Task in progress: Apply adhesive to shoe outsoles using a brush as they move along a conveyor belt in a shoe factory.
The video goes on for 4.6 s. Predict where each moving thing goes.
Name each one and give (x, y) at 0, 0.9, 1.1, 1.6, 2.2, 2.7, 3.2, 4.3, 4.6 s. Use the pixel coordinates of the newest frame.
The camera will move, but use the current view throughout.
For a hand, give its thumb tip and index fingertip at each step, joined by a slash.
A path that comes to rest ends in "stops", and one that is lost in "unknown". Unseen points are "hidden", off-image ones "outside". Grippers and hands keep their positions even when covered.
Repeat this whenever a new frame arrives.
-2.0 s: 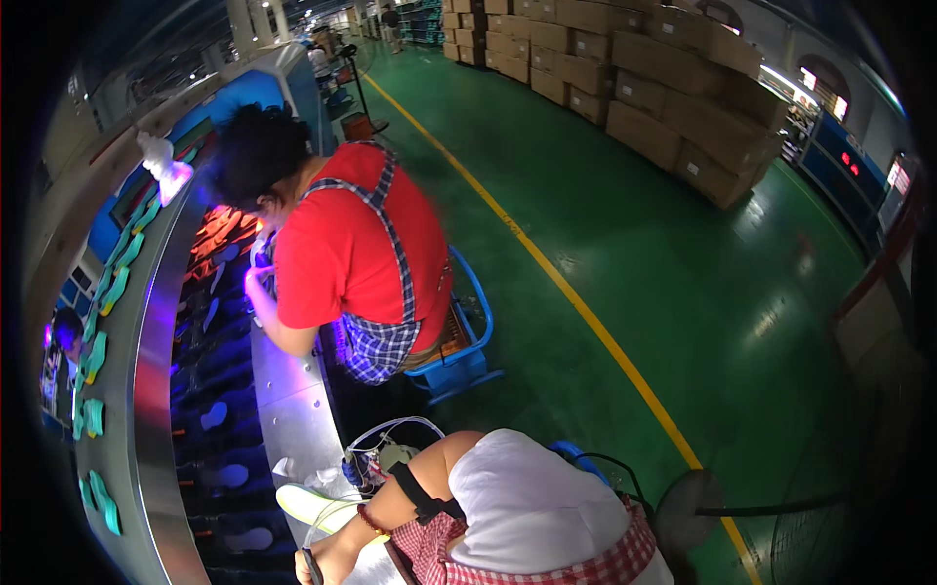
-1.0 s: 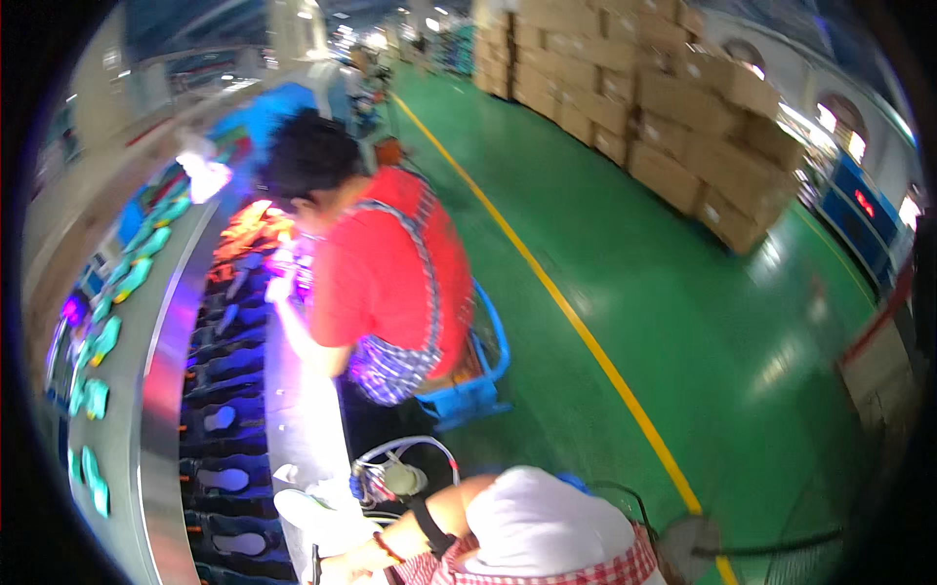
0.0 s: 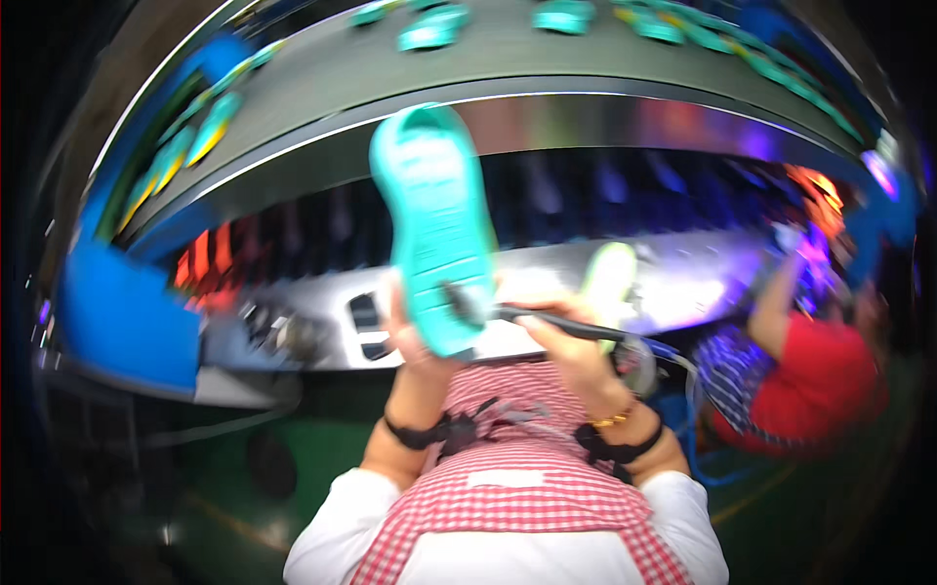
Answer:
black-handled adhesive brush: (539, 317) (506, 365) (510, 361) (537, 388) hidden hidden (538, 357) (516, 330) (516, 327)
teal and yellow outsole: (435, 227) (445, 232) (443, 232) (464, 227) (497, 292) (487, 300) (476, 310) (496, 292) (486, 287)
left hand: (382, 286)/(431, 245) (375, 282)/(439, 244) (374, 276)/(443, 240) (383, 253)/(453, 231) (473, 272)/(502, 279) (464, 274)/(487, 280) (451, 294)/(479, 292) (441, 293)/(479, 284) (436, 295)/(473, 287)
right hand: (523, 324)/(513, 306) (500, 359)/(486, 340) (495, 372)/(481, 356) (518, 409)/(505, 398) (498, 368)/(470, 367) (492, 361)/(466, 361) (539, 363)/(515, 362) (516, 344)/(502, 333) (513, 331)/(505, 320)

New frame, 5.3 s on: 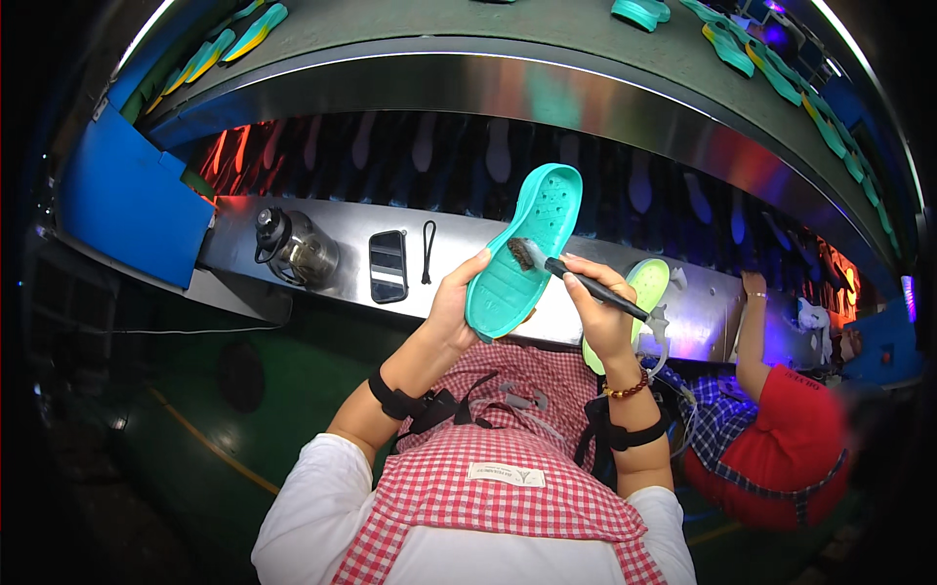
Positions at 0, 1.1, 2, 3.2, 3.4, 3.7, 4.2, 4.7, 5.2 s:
black-handled adhesive brush: (577, 278) (653, 299) (649, 309) (568, 367) (611, 289) (604, 311) (609, 369) (599, 364) (599, 350)
teal and yellow outsole: (524, 253) (376, 1) outside stops
teal and yellow outsole: outside outside (476, 48) (513, 287) (533, 308) (530, 297) (471, 244) (477, 223) (591, 264)
left hand: (487, 254)/(521, 249) (315, 16)/outside (415, 37)/(415, 26) (464, 256)/(527, 257) (488, 261)/(564, 276) (483, 246)/(554, 250) (390, 228)/(498, 201) (384, 206)/(507, 183) (523, 262)/(567, 266)
right hand: (566, 282)/(568, 265) (688, 321)/(659, 286) (651, 319)/(652, 298) (555, 360)/(550, 344) (586, 297)/(584, 277) (582, 320)/(578, 298) (580, 374)/(577, 352) (582, 380)/(572, 359) (582, 365)/(575, 341)

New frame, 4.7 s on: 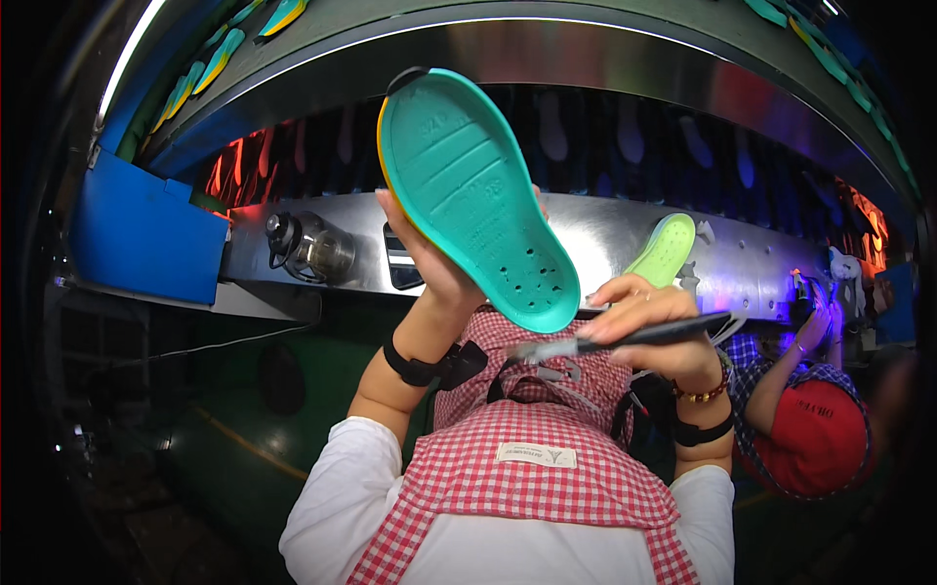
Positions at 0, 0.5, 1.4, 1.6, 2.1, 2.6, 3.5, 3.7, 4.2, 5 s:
black-handled adhesive brush: (618, 338) (616, 323) (636, 339) (649, 390) (581, 378) (614, 301) (600, 332) (604, 332) (614, 366) (649, 348)
teal and yellow outsole: (474, 200) (602, 229) (555, 282) (505, 257) (495, 251) (497, 244) (526, 183) (532, 173) (582, 207) (558, 280)
left hand: (372, 199)/(497, 155) (526, 236)/(576, 234) (482, 264)/(538, 267) (380, 221)/(464, 213) (424, 219)/(518, 206) (408, 207)/(517, 175) (457, 211)/(538, 183) (453, 204)/(537, 177) (496, 196)/(570, 200) (527, 253)/(556, 260)
right hand: (602, 356)/(588, 335) (599, 341)/(588, 316) (637, 360)/(627, 342) (641, 408)/(642, 388) (569, 373)/(561, 361) (592, 308)/(585, 283) (591, 335)/(583, 306) (589, 338)/(579, 315) (589, 389)/(575, 367) (639, 349)/(620, 332)

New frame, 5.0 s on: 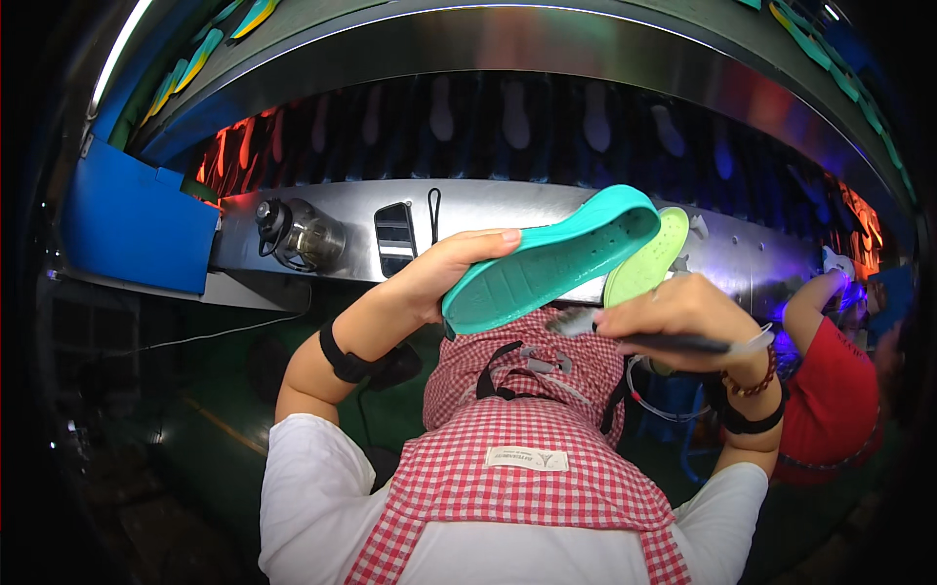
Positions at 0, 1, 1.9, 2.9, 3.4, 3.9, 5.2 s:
black-handled adhesive brush: (641, 333) (575, 265) (634, 188) (676, 237) (684, 262) (681, 259) (593, 284)
teal and yellow outsole: (550, 263) (555, 215) (552, 214) outside outside stops
teal and yellow outsole: hidden hidden outside outside outside outside (547, 241)
left hand: (520, 236)/(548, 245) (523, 219)/(544, 203) (514, 213)/(550, 203) (271, 29)/outside outside (410, 14)/(392, 1) (488, 209)/(552, 199)
right hand: (631, 335)/(613, 317) (538, 263)/(540, 262) (606, 179)/(608, 160) (703, 237)/(686, 223) (690, 266)/(688, 251) (689, 263)/(689, 247) (581, 289)/(577, 268)

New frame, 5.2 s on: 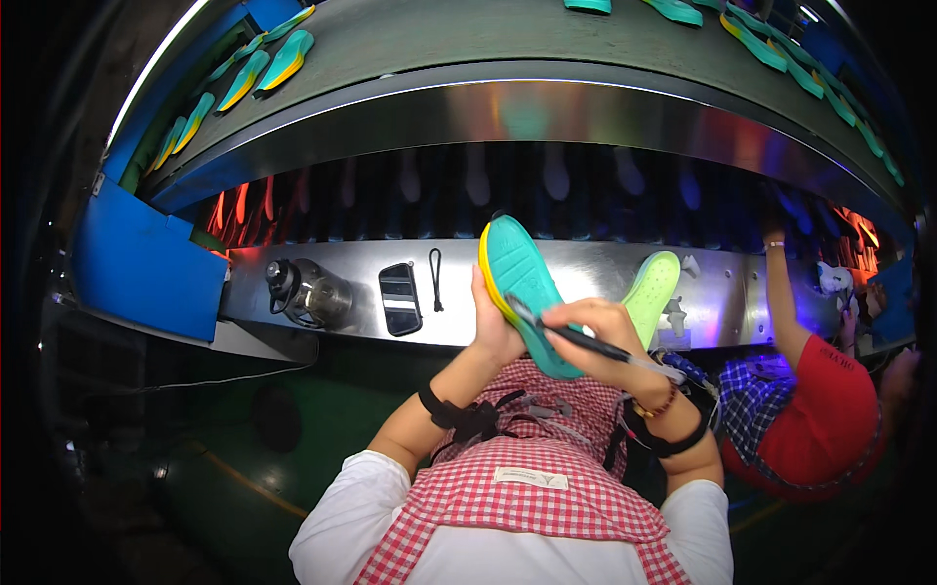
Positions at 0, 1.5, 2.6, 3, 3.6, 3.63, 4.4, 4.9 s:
black-handled adhesive brush: (568, 333) (601, 364) (625, 356) (620, 354) (561, 354) (560, 374) (603, 360) (580, 333)
teal and yellow outsole: (529, 295) (464, 249) (565, 316) (535, 305) (502, 292) (495, 289) (458, 261) (500, 220)
left hand: (474, 269)/(532, 256) (367, 236)/(473, 198) (510, 298)/(547, 312) (459, 287)/(510, 286) (440, 263)/(524, 249) (432, 263)/(516, 248) (375, 236)/(472, 198) (433, 251)/(507, 220)
right hand: (557, 338)/(553, 320) (592, 386)/(581, 364) (619, 381)/(601, 371) (616, 372)/(607, 357) (553, 354)/(545, 339) (556, 367)/(548, 355) (596, 382)/(584, 361) (571, 347)/(562, 323)

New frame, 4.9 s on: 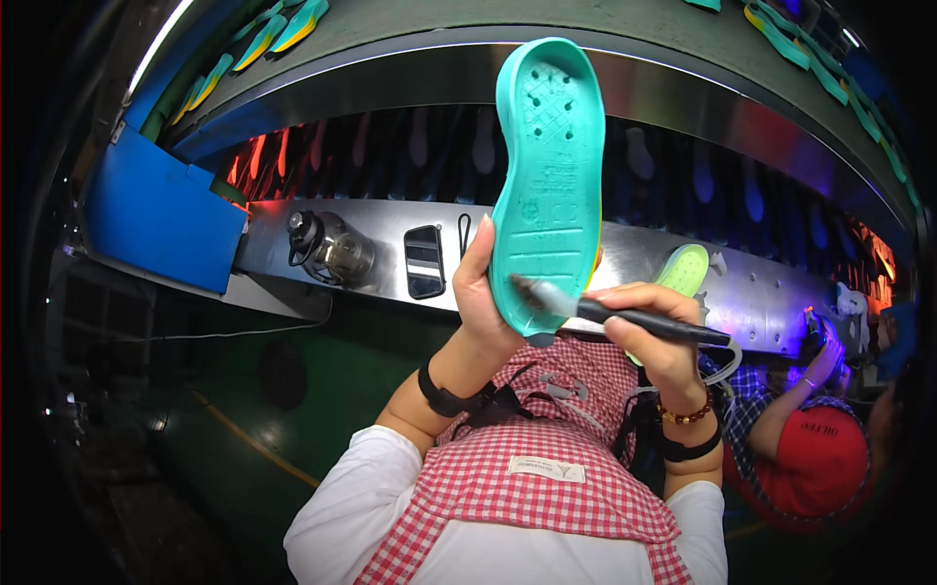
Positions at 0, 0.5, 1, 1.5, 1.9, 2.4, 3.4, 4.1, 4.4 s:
black-handled adhesive brush: (618, 314) (617, 350) (638, 347) (666, 332) (679, 260) (714, 281) (713, 292) (716, 295) (689, 290)
teal and yellow outsole: (549, 190) (565, 182) (610, 299) (582, 287) (592, 266) (533, 88) outside stops
teal and yellow outsole: hidden hidden hidden hidden hidden outside outside (563, 52) (552, 248)
left hand: (476, 214)/(553, 191) (485, 195)/(566, 185) (576, 269)/(603, 280) (554, 268)/(577, 274) (554, 255)/(590, 257) (448, 97)/(513, 94) (571, 3)/outside (500, 73)/(493, 54) (517, 214)/(580, 228)
right hand: (607, 328)/(602, 302) (606, 359)/(598, 340) (633, 364)/(614, 347) (657, 347)/(640, 328) (667, 259)/(665, 239) (725, 290)/(713, 263) (712, 298)/(716, 282) (714, 297)/(712, 280) (689, 296)/(688, 275)

